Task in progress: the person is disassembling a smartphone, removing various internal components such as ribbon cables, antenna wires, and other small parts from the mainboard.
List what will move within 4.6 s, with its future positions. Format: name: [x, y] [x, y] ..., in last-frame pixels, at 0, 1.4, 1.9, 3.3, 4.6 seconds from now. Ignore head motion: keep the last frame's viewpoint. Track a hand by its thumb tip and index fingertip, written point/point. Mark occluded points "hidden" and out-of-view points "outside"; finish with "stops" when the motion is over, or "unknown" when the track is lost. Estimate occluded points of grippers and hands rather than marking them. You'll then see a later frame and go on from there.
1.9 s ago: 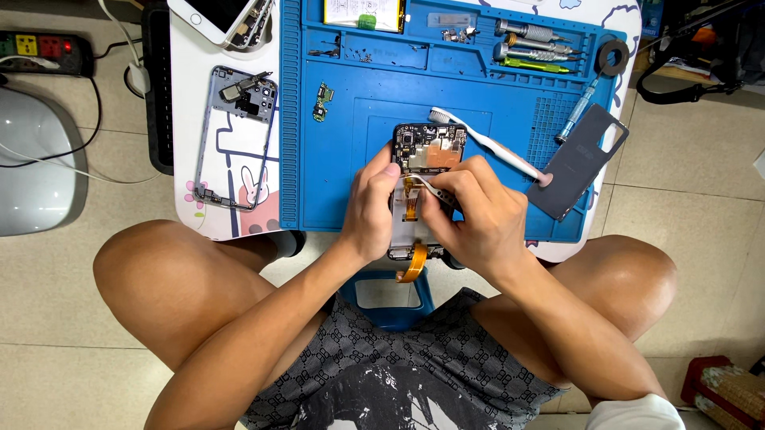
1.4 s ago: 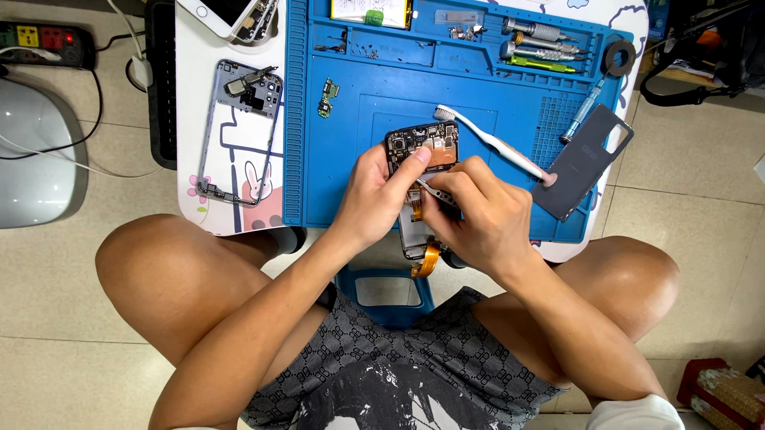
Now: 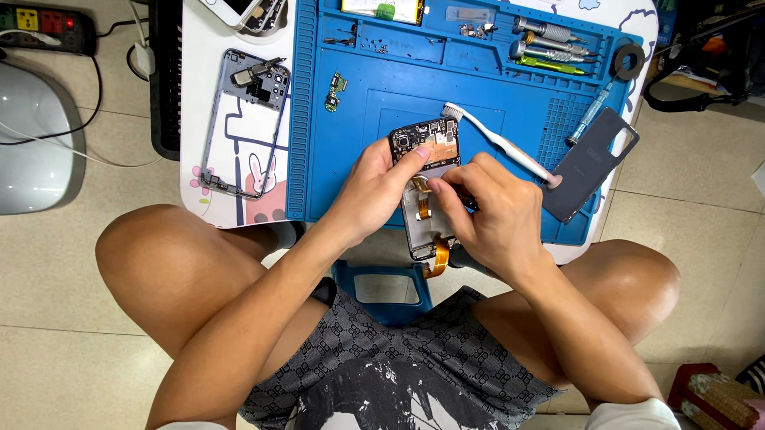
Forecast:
curved metal tweezers: [454, 193] [454, 178] [451, 178] [460, 177] [464, 178]
left hand: [432, 142]/[445, 159] [435, 134]/[430, 168] [427, 144]/[428, 165] [432, 154]/[438, 171] [437, 149]/[445, 166]
right hand: [437, 180]/[444, 186] [445, 171]/[441, 163] [443, 167]/[436, 165] [452, 165]/[446, 165] [449, 164]/[446, 164]

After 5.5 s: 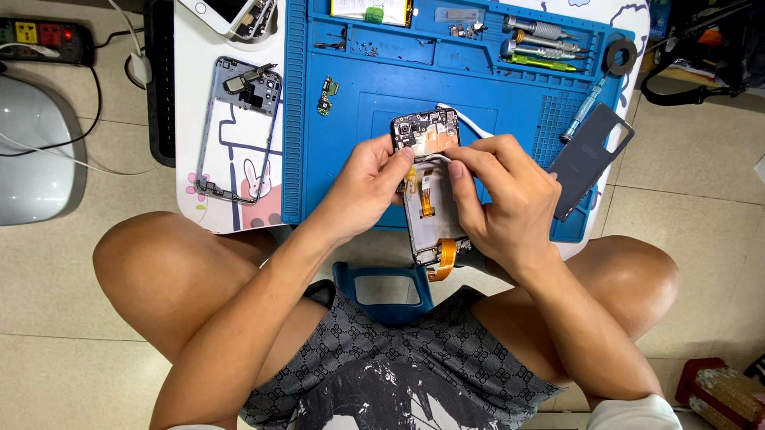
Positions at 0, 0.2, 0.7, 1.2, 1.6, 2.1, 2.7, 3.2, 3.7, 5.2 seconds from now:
opened smartphone with exposed mainboard: [433, 186] [433, 183] [432, 180] [432, 182] [427, 178] [438, 230] [428, 252] [423, 249] [416, 229] [419, 185]
curved metal tweezers: [457, 165] [458, 166] [461, 180] [459, 179] [465, 167] [501, 105] [389, 98] [380, 97] [436, 75] [488, 158]
small orange flex cable: [426, 197] [426, 197] [428, 192] [427, 193] [422, 185] [457, 93] [345, 97] stops
left hand: [416, 147]/[429, 159] [416, 145]/[429, 157] [418, 149]/[426, 162] [423, 153]/[429, 169] [415, 141]/[424, 160] [450, 184]/[454, 182] [447, 212]/[446, 218] [438, 204]/[435, 215] [426, 182]/[429, 187] [433, 164]/[429, 149]
right hand: [457, 160]/[444, 159] [461, 159]/[447, 154] [445, 173]/[434, 167] [442, 171]/[437, 159] [449, 163]/[447, 155] [485, 96]/[491, 83] [374, 95]/[374, 85] [366, 94]/[363, 85] [424, 69]/[423, 46] [450, 164]/[465, 121]

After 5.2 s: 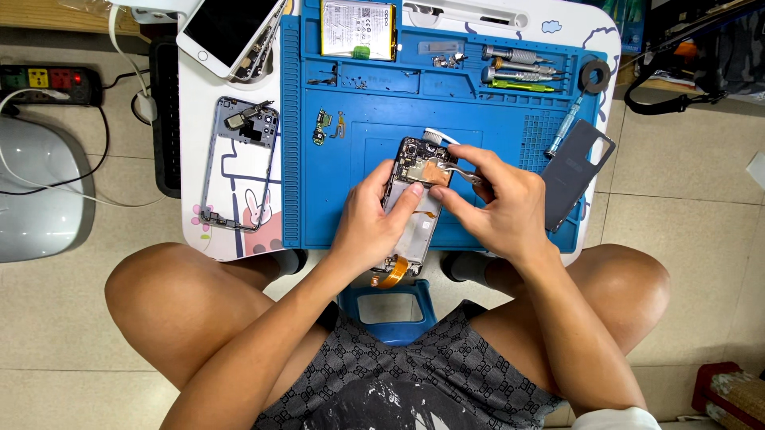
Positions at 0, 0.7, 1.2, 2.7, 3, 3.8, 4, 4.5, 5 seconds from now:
opened smartphone with exposed mainboard: [410, 208] [406, 222] [407, 222] [377, 195] stops
curved metal tweezers: [473, 179] [472, 183] [465, 192] [454, 175] [453, 176] [452, 173] stops
left hand: [421, 188]/[418, 174] [420, 183]/[423, 194] [422, 188]/[409, 207] [420, 204]/[414, 177] [416, 215]/[419, 175] stops
right hand: [439, 187]/[450, 147] [453, 175]/[445, 165] [449, 187]/[447, 187] [444, 166]/[443, 166] stops

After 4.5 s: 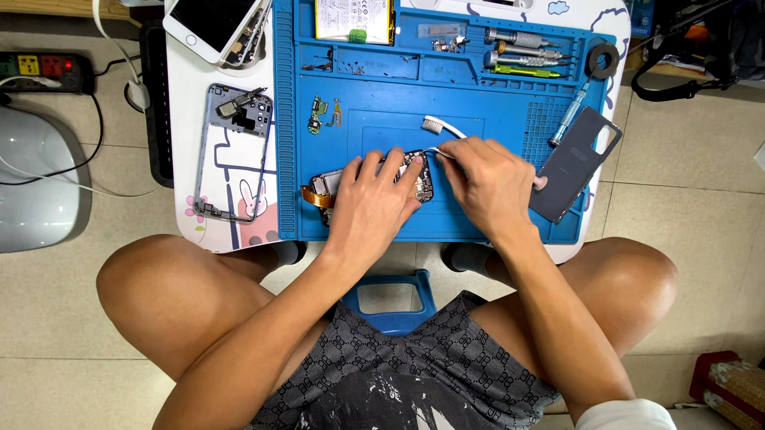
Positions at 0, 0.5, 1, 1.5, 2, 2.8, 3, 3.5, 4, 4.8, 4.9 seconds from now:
curved metal tweezers: [452, 159] [450, 158] [453, 163] [457, 156] [458, 158] [462, 158] [461, 158] [463, 158] [462, 156] [466, 157] [469, 157]

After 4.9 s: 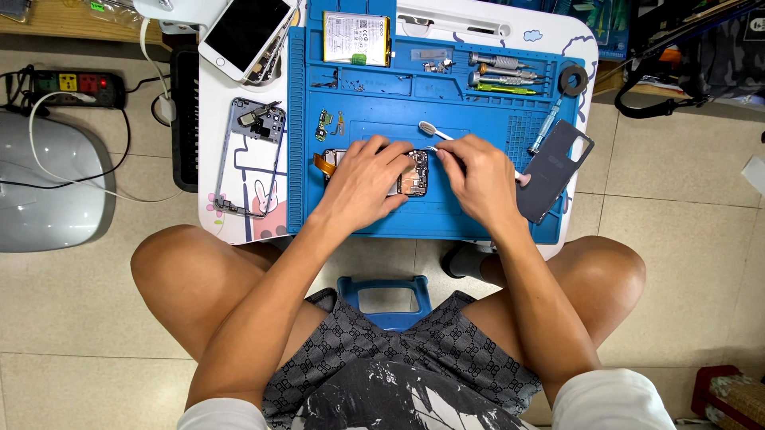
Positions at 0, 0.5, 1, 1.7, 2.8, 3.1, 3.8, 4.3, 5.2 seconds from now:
curved metal tweezers: [454, 158] [458, 161] [457, 162] [455, 160] [413, 87] [451, 83] [461, 89] [459, 165] [443, 162]
tiny black phone component: hidden hidden hidden [428, 152] [376, 83] [417, 80] [419, 86] stops
right hand: [442, 150]/[436, 150] [444, 158]/[438, 151] [441, 158]/[435, 153] [441, 156]/[435, 152] [402, 84]/[399, 83] [441, 77]/[438, 74] [450, 86]/[447, 84] [446, 158]/[447, 147] [433, 159]/[433, 155]

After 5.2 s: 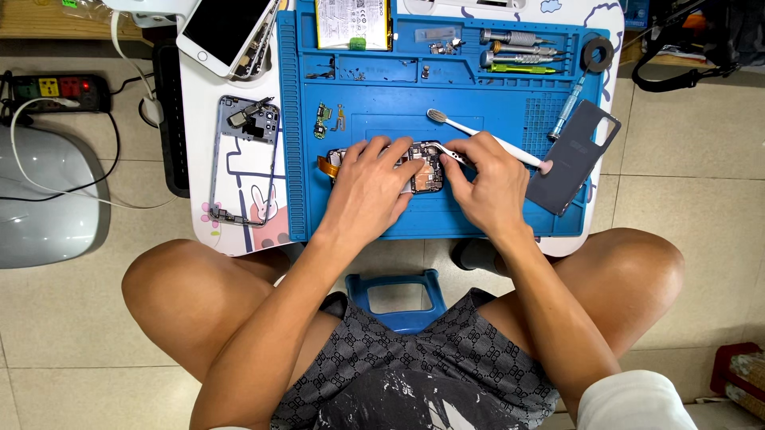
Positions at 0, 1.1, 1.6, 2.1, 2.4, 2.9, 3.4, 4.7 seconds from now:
curved metal tweezers: [457, 156] [457, 159] [460, 158] [459, 154] [457, 148] [455, 148] [456, 153] [476, 160]
right hand: [445, 153]/[445, 148] [445, 150]/[442, 145] [448, 151]/[445, 146] [447, 146]/[443, 144] [448, 141]/[442, 139] [447, 143]/[441, 142] [439, 150]/[437, 149] [461, 151]/[454, 150]

